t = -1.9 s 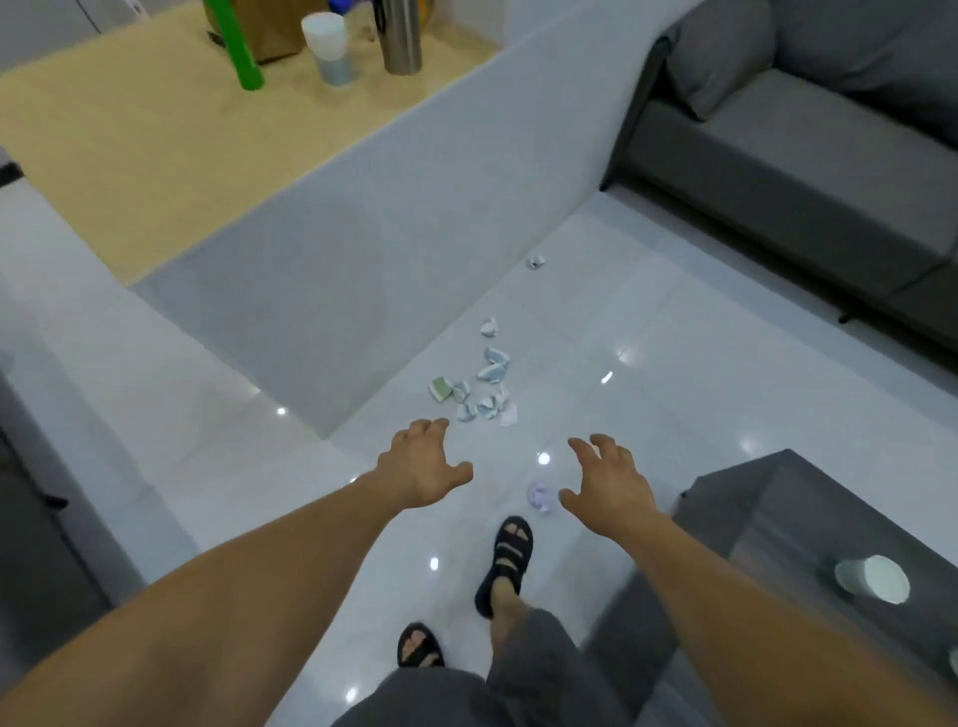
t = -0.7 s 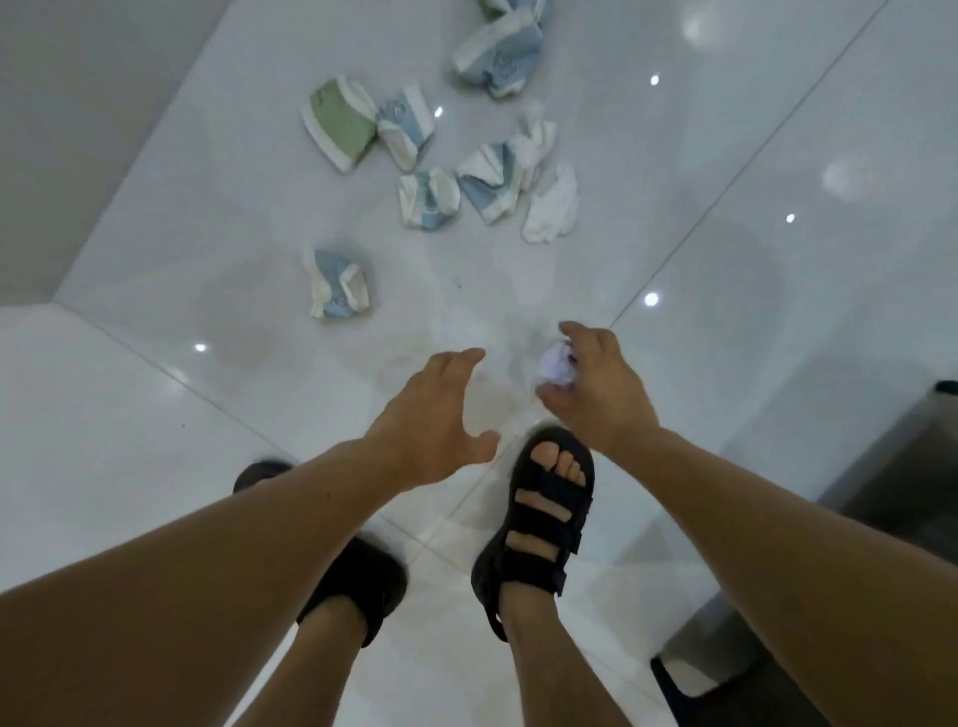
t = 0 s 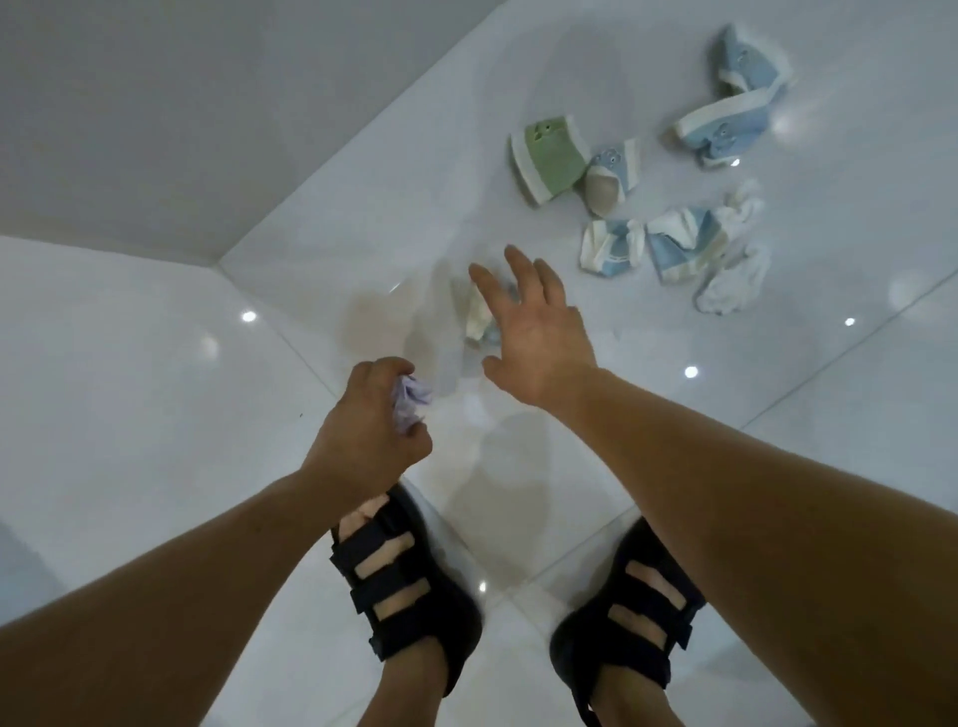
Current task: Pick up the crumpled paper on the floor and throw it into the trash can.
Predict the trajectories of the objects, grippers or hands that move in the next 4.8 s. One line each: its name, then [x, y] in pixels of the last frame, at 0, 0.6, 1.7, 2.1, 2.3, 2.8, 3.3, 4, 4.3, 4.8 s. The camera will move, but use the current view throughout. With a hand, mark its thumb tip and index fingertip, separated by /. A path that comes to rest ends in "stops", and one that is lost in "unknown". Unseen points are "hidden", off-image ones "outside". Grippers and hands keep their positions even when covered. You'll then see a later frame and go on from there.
crumpled purple paper: [409, 402] [452, 304] hidden hidden hidden hidden hidden hidden hidden hidden
crushed blue and white paper cup: [482, 315] [637, 335] hidden hidden hidden hidden hidden hidden hidden hidden
left hand: [421, 426]/[414, 369] [463, 359]/[470, 230] unknown
right hand: [491, 354]/[480, 263] [655, 381]/[670, 239] unknown

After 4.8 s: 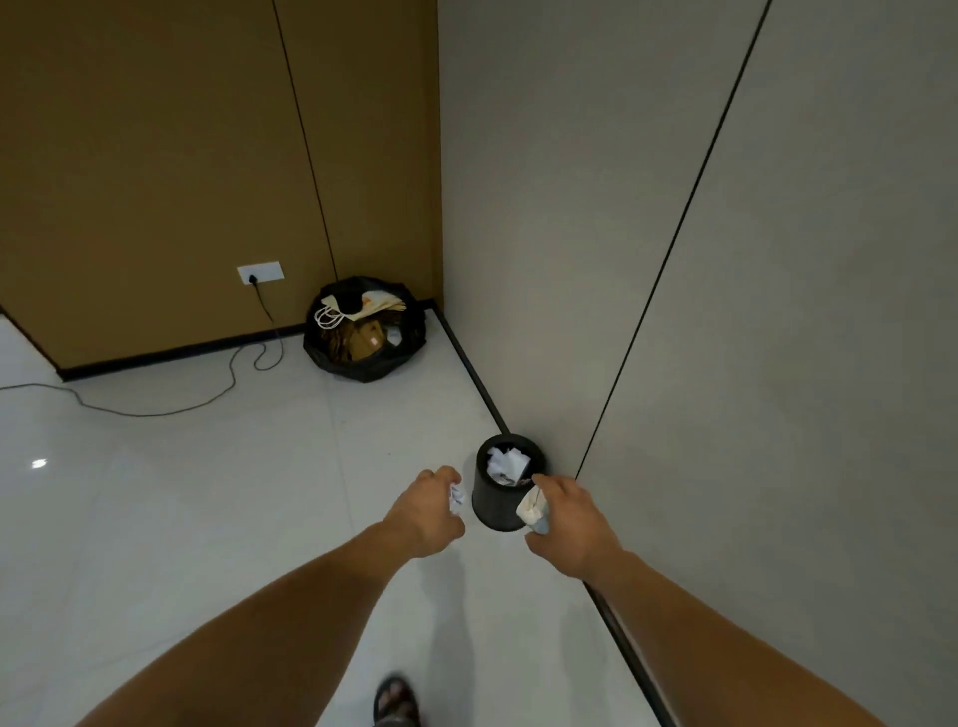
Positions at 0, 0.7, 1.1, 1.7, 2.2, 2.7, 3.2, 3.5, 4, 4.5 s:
crumpled purple paper: [457, 496] [499, 396] hidden hidden hidden hidden hidden hidden hidden hidden
crushed blue and white paper cup: [533, 510] [525, 411] [520, 453] hidden hidden hidden hidden hidden hidden hidden
left hand: [459, 523]/[459, 482] [502, 399]/[500, 386] [512, 452]/[505, 439] [489, 444]/[476, 433] [413, 404]/[387, 390] [296, 548]/[233, 569] unknown
right hand: [526, 534]/[535, 475] [519, 419]/[531, 399] [514, 459]/[522, 442] [512, 453]/[518, 436] [447, 407]/[443, 385] [335, 500]/[293, 469] outside unknown

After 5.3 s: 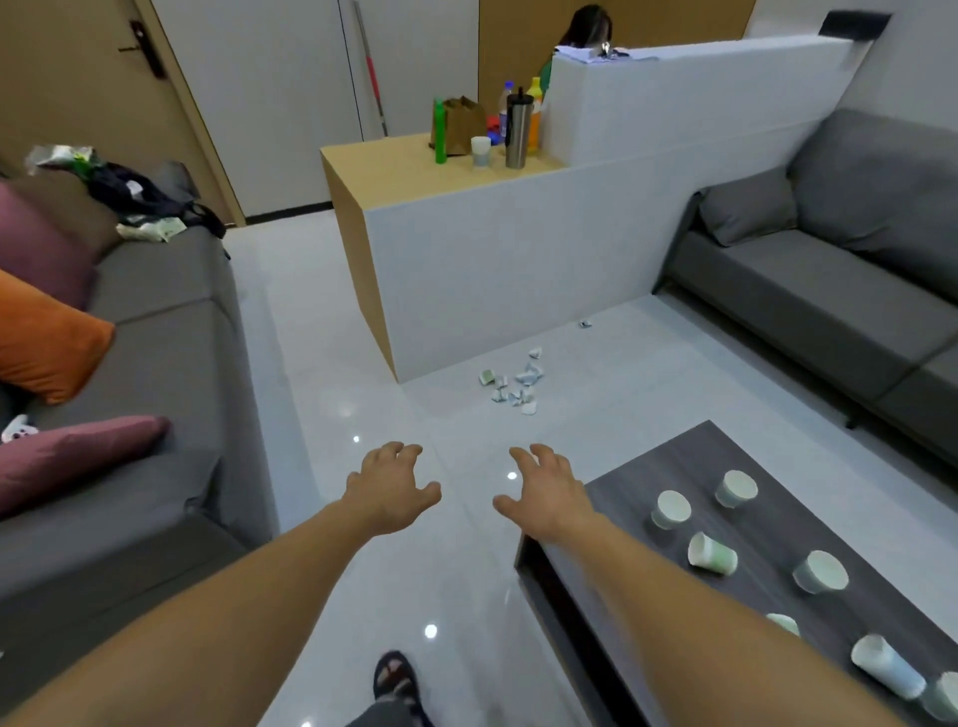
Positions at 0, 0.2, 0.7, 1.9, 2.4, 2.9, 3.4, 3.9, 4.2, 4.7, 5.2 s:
crumpled white tissue: [528, 408] [528, 408] [528, 408] [528, 408] [507, 391] [488, 401] [484, 401] hidden hidden hidden hidden
crushed blue and white paper cup: [516, 399] [516, 399] [516, 399] [516, 399] [516, 399] [516, 399] [509, 403] [533, 354] [547, 307] [552, 322] [476, 536]
left hand: [437, 483]/[414, 444] [438, 407]/[422, 380] [472, 292]/[466, 277] [504, 403]/[501, 398] [512, 388]/[512, 388] [488, 399]/[493, 400] [483, 398]/[489, 401] [504, 331]/[509, 334] [516, 290]/[525, 295] [546, 276]/[561, 286] [544, 457]/[556, 484]
right hand: [497, 494]/[516, 444] [491, 419]/[508, 383] [509, 320]/[528, 303] [527, 410]/[533, 401] [501, 392]/[507, 382] [520, 399]/[526, 385] [513, 404]/[511, 395] [527, 357]/[535, 348] [538, 310]/[552, 300] [536, 316]/[573, 316] [469, 508]/[513, 555]

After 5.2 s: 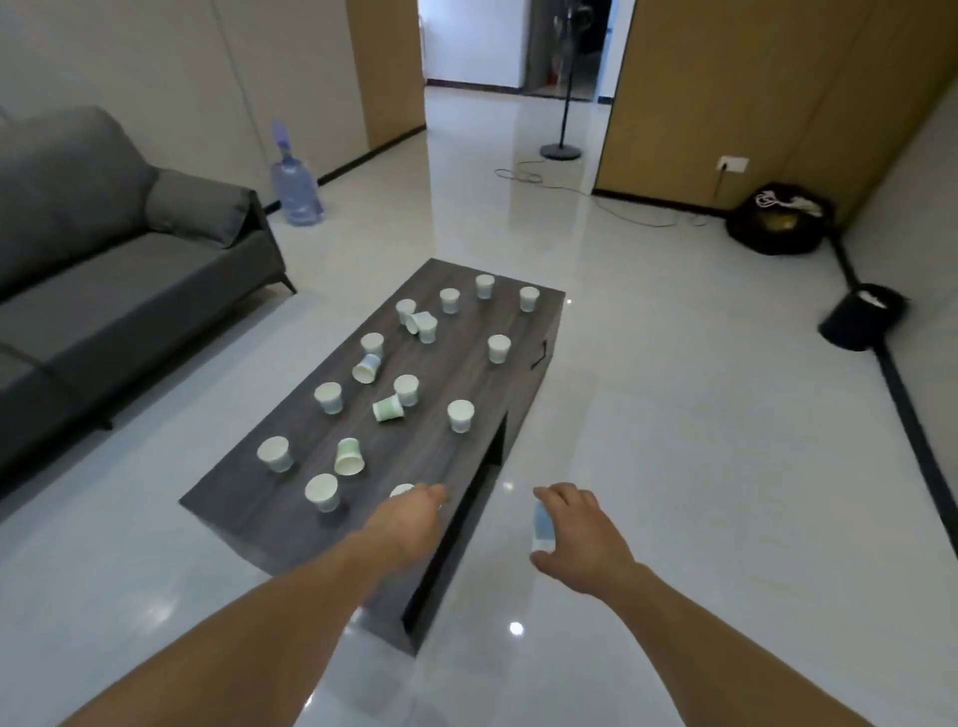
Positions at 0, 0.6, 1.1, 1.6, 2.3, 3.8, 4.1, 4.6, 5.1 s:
crushed blue and white paper cup: [542, 526] [734, 375] [860, 305] [892, 246] [955, 199] [899, 287] [892, 298] hidden hidden
left hand: [431, 514]/[445, 496] [638, 350]/[648, 346] [778, 281]/[786, 282] [831, 224]/[838, 226] [914, 180]/[920, 180] [896, 279]/[888, 278] [888, 291]/[882, 289] [897, 223]/[889, 219] [887, 184]/[865, 181]
right hand: [527, 550]/[535, 483] [721, 383]/[736, 351] [848, 309]/[865, 286] [879, 249]/[895, 233] [943, 201]/outside [894, 288]/[899, 285] [889, 300]/[898, 299] [910, 233]/[918, 232] [902, 183]/[891, 177]

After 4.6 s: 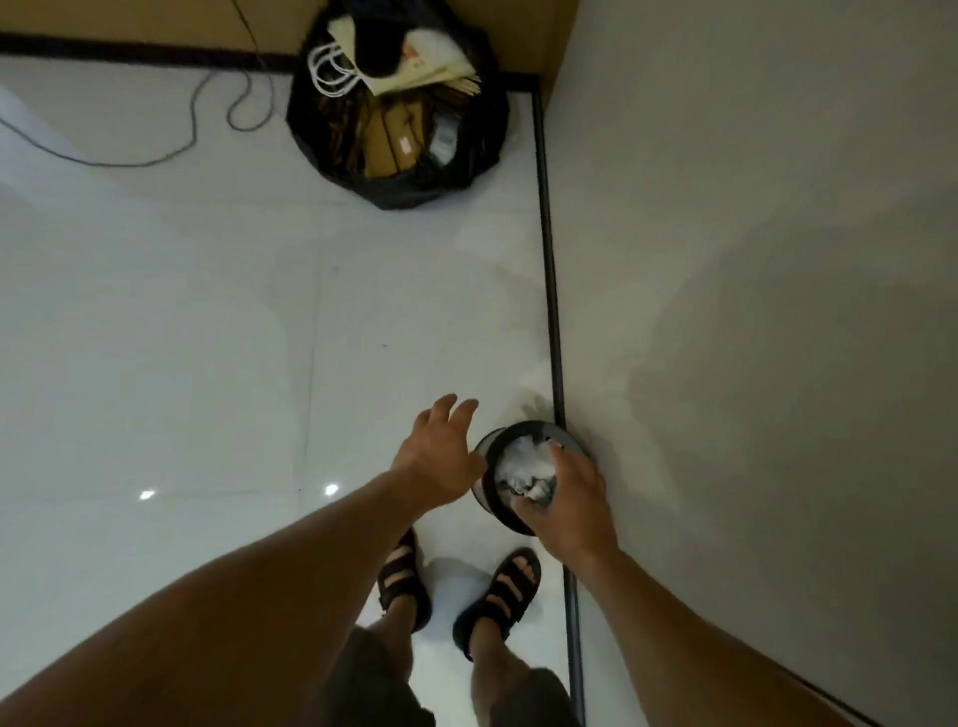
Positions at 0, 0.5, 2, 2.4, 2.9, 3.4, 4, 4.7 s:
left hand: [479, 451]/[471, 392] [206, 696]/[132, 605] unknown
right hand: [513, 495]/[551, 437] [283, 674]/[280, 519] unknown

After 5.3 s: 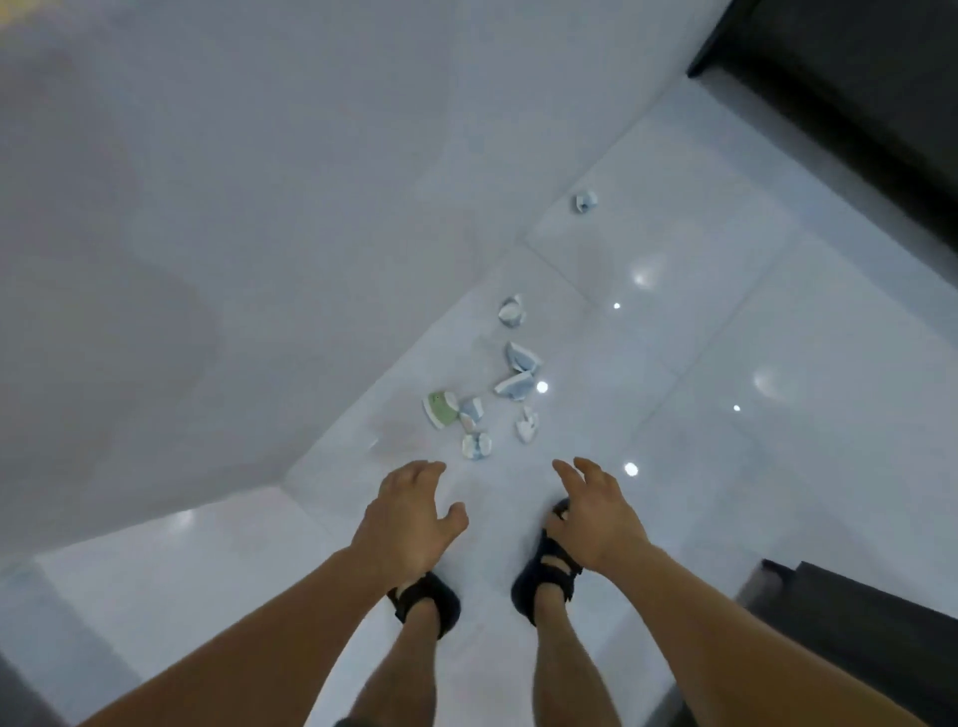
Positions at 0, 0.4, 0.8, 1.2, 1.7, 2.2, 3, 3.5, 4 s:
crumpled white paper wad: [527, 426] [527, 426] [510, 449] [466, 448] [424, 476] [485, 411] outside hidden hidden
crushed blue and white paper cup: [476, 445] [476, 445] [476, 445] [476, 445] [468, 454] [543, 432] outside hidden hidden
left hand: [461, 497]/[439, 454] [475, 459]/[462, 436] [490, 463]/[476, 439] [470, 455]/[468, 430] [427, 478]/[429, 458] [486, 418]/[488, 395] outside unknown
right hand: [547, 510]/[558, 455] [524, 447]/[523, 414] [511, 451]/[507, 434] [472, 450]/[470, 439] [481, 464]/[467, 447] [539, 445]/[539, 405] outside unknown

